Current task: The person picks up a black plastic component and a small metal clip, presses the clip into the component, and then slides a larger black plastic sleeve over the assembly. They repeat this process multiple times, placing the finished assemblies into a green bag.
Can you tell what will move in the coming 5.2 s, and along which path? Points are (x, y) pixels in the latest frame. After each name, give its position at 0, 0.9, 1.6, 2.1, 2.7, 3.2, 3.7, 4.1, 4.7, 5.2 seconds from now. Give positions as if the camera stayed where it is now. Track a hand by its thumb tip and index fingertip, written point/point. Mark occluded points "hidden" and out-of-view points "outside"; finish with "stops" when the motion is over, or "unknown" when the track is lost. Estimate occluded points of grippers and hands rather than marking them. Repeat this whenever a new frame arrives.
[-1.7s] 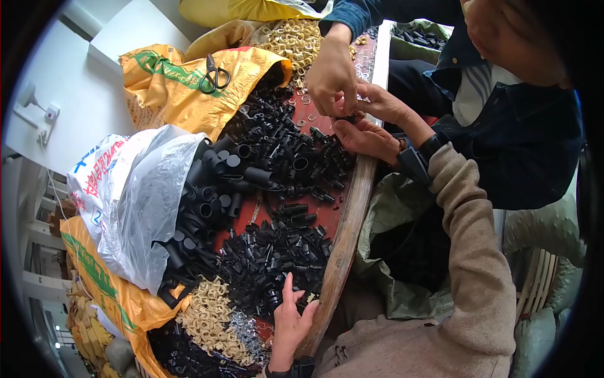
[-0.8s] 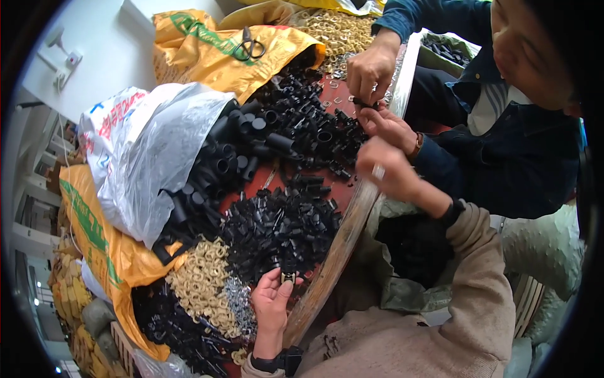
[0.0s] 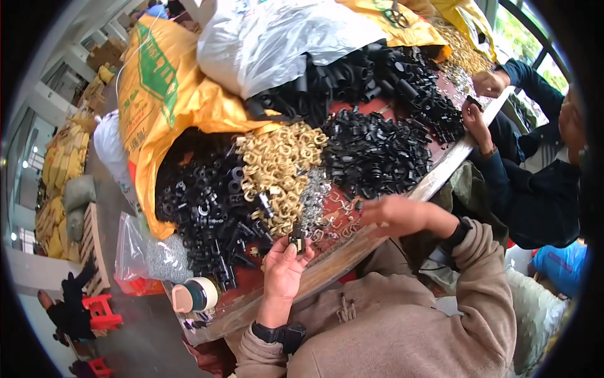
black plastic core with tan clip: (297, 241) (280, 252) (306, 254) (311, 238) (337, 204) (322, 196) (313, 209) (325, 206) (315, 206) (299, 218)
black plastic sleeve with strap: hidden (369, 102) (394, 181) (337, 241) (348, 227) (339, 236) (327, 245) (339, 244) (332, 246) (317, 252)
left hand: (290, 249)/(294, 238) (274, 256)/(276, 247) (301, 257)/(304, 249) (305, 244)/(305, 229) (339, 211)/(329, 199) (321, 204)/(317, 194) (309, 213)/(310, 205) (318, 209)/(320, 202) (312, 214)/(315, 208) (294, 222)/(300, 218)
right hand: (375, 238)/(367, 227) (370, 108)/(364, 94) (404, 164)/(388, 157) (331, 255)/(323, 211) (334, 242)/(341, 192) (345, 215)/(338, 181) (349, 165)/(348, 159) (354, 165)/(356, 160) (338, 204)/(338, 194) (325, 164)/(333, 170)

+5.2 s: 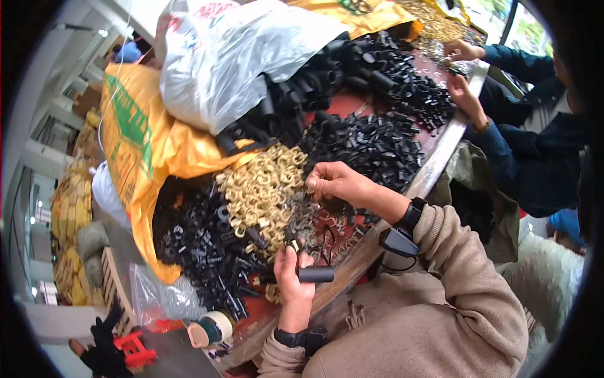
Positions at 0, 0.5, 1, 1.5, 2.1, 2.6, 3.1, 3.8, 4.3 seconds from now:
black plastic core with tan clip: (293, 243) (319, 226) (331, 219) (329, 222) (329, 224) stops
black plastic sleeve with strap: (316, 274) (336, 260) (346, 253) (344, 254) (345, 256) stops
tan plastic clip: (311, 182) (417, 137) (466, 124) (484, 100) (478, 82) (420, 168) (403, 178) stops
left hand: (288, 248)/(294, 243) (312, 229)/(316, 225) (325, 221)/(328, 217) (321, 222)/(326, 219) unknown
right hand: (309, 185)/(320, 188) (421, 134)/(418, 144) (462, 124)/(463, 125) (485, 106)/(488, 100) (479, 86)/(480, 75) (420, 177)/(415, 156) (404, 188)/(402, 174) stops

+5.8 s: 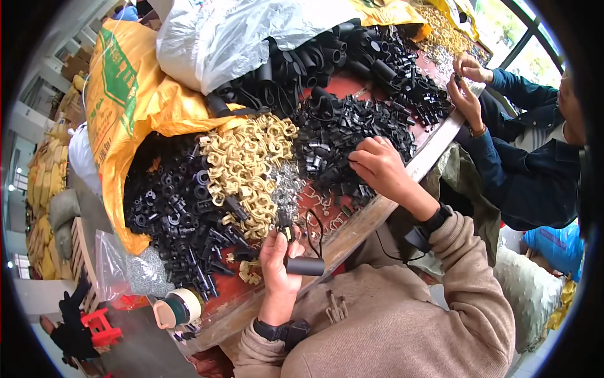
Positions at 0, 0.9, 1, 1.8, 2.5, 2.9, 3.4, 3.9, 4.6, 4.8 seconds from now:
black plastic core with tan clip: (286, 229) (299, 208) (303, 205) (332, 188) (336, 182) (437, 130) (450, 136) (419, 148) (433, 156) (429, 157)
black plastic sleeve with strap: (305, 266) (314, 246) (317, 243) (343, 224) (349, 220) (432, 166) (439, 167) (413, 182) (423, 185) (419, 187)
small black plastic button piece: hidden (386, 128) (391, 128) (476, 98) (462, 102) (446, 107) (459, 108) (479, 90) hidden hidden
left hand: (280, 236)/(283, 228) (293, 212)/(299, 208) (296, 209)/(303, 205) (325, 186)/(330, 185) (330, 181)/(332, 178) (442, 136)/(425, 109) (454, 142)/(438, 115) (424, 154)/(410, 129) (435, 163)/(421, 134) (432, 164)/(417, 136)
right hand: (355, 166)/(355, 158) (397, 130)/(390, 128) (402, 129)/(395, 127) (482, 100)/(478, 101) (467, 104)/(465, 104) (452, 111)/(449, 108) (464, 110)/(460, 111) (483, 91)/(480, 94) (468, 75)/(466, 78) (473, 81)/(473, 84)

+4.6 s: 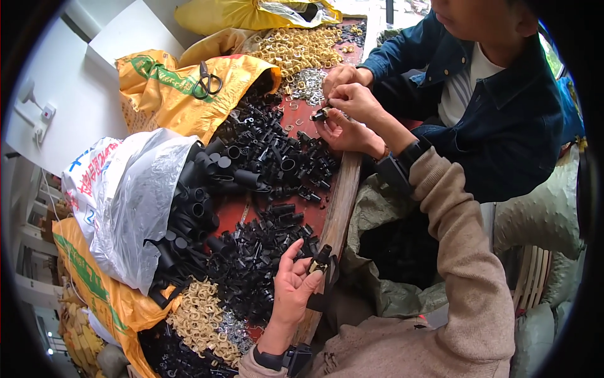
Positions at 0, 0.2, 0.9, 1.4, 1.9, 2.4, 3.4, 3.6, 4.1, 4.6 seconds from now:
black plastic core with tan clip: (320, 262) (317, 263) (310, 271) (308, 274) (307, 277) (308, 279) (308, 278) (309, 278) (270, 298) (236, 329)
black plastic sleeve with strap: (317, 302) (315, 304) (311, 311) (310, 314) (310, 318) (311, 318) (311, 316) (311, 317) (292, 333) (267, 349)
small black plastic button piece: hidden hidden (355, 122) (338, 105) (343, 106) (352, 104) (347, 132) (337, 150) (271, 275) hidden
left hand: (320, 275)/(301, 242) (319, 276)/(299, 245) (310, 283)/(293, 253) (309, 287)/(292, 258) (309, 289)/(292, 261) (310, 291)/(293, 263) (311, 289)/(296, 263) (310, 289)/(297, 265) (268, 307)/(267, 293) (234, 334)/(233, 326)
right hand: (333, 99)/(335, 102) (343, 97)/(347, 99) (354, 118)/(353, 124) (336, 100)/(338, 104) (341, 100)/(342, 106) (355, 100)/(354, 104) (353, 129)/(352, 131) (344, 147)/(343, 149) (276, 274)/(274, 269) (276, 359)/(259, 336)

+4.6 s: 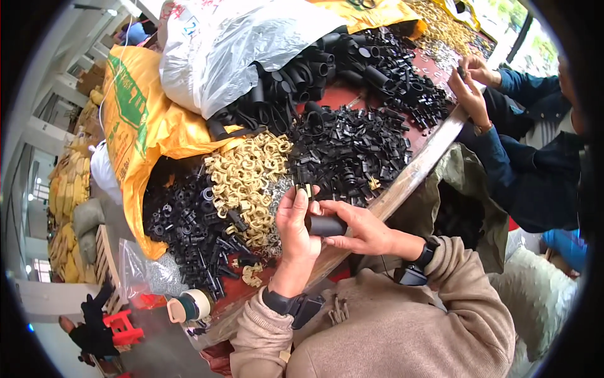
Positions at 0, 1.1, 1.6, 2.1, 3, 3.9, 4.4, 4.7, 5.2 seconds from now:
black plastic core with tan clip: (304, 188) (397, 194) (411, 150) (412, 146) (419, 149) hidden hidden hidden hidden
black plastic sleeve with strap: (327, 226) (425, 192) (432, 155) (431, 151) (432, 158) (434, 162) (461, 153) (479, 183) hidden
left hand: (300, 193)/(300, 185) (395, 192)/(394, 185) (411, 149)/(408, 146) (414, 144)/(410, 142) (424, 146)/(420, 146) (425, 144)/(402, 134) (410, 131)/(394, 125) (387, 144)/(377, 135) (338, 207)/(332, 192)
right hand: (331, 242)/(325, 208) (431, 199)/(420, 193) (440, 153)/(429, 153) (437, 149)/(430, 148) (436, 153)/(426, 158) (438, 173)/(424, 135) (464, 156)/(451, 145) (480, 190)/(474, 171) (415, 218)/(406, 197)

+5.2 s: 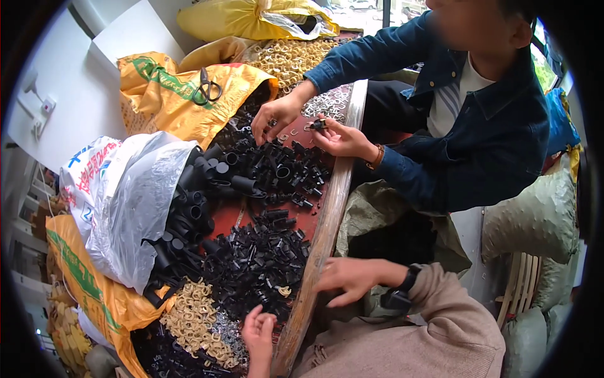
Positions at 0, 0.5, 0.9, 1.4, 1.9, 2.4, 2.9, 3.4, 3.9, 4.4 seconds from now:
black plastic core: hidden hidden hidden hidden hidden (206, 353) outside outside outside outside
left hand: (270, 319)/(261, 307) (263, 347)/(255, 338) outside outside (219, 360)/(208, 350) (214, 356)/(203, 353) outside/(223, 375) outside/(239, 370) outside/(254, 368) (271, 372)/(266, 373)
right hand: (333, 304)/(317, 292) (303, 320)/(293, 313) (299, 309)/(292, 302) (290, 297)/(286, 291) (290, 303)/(289, 294) (291, 300)/(290, 293) (280, 323)/(277, 321) (262, 330)/(258, 329) (260, 367)/(263, 364) (265, 371)/(273, 373)

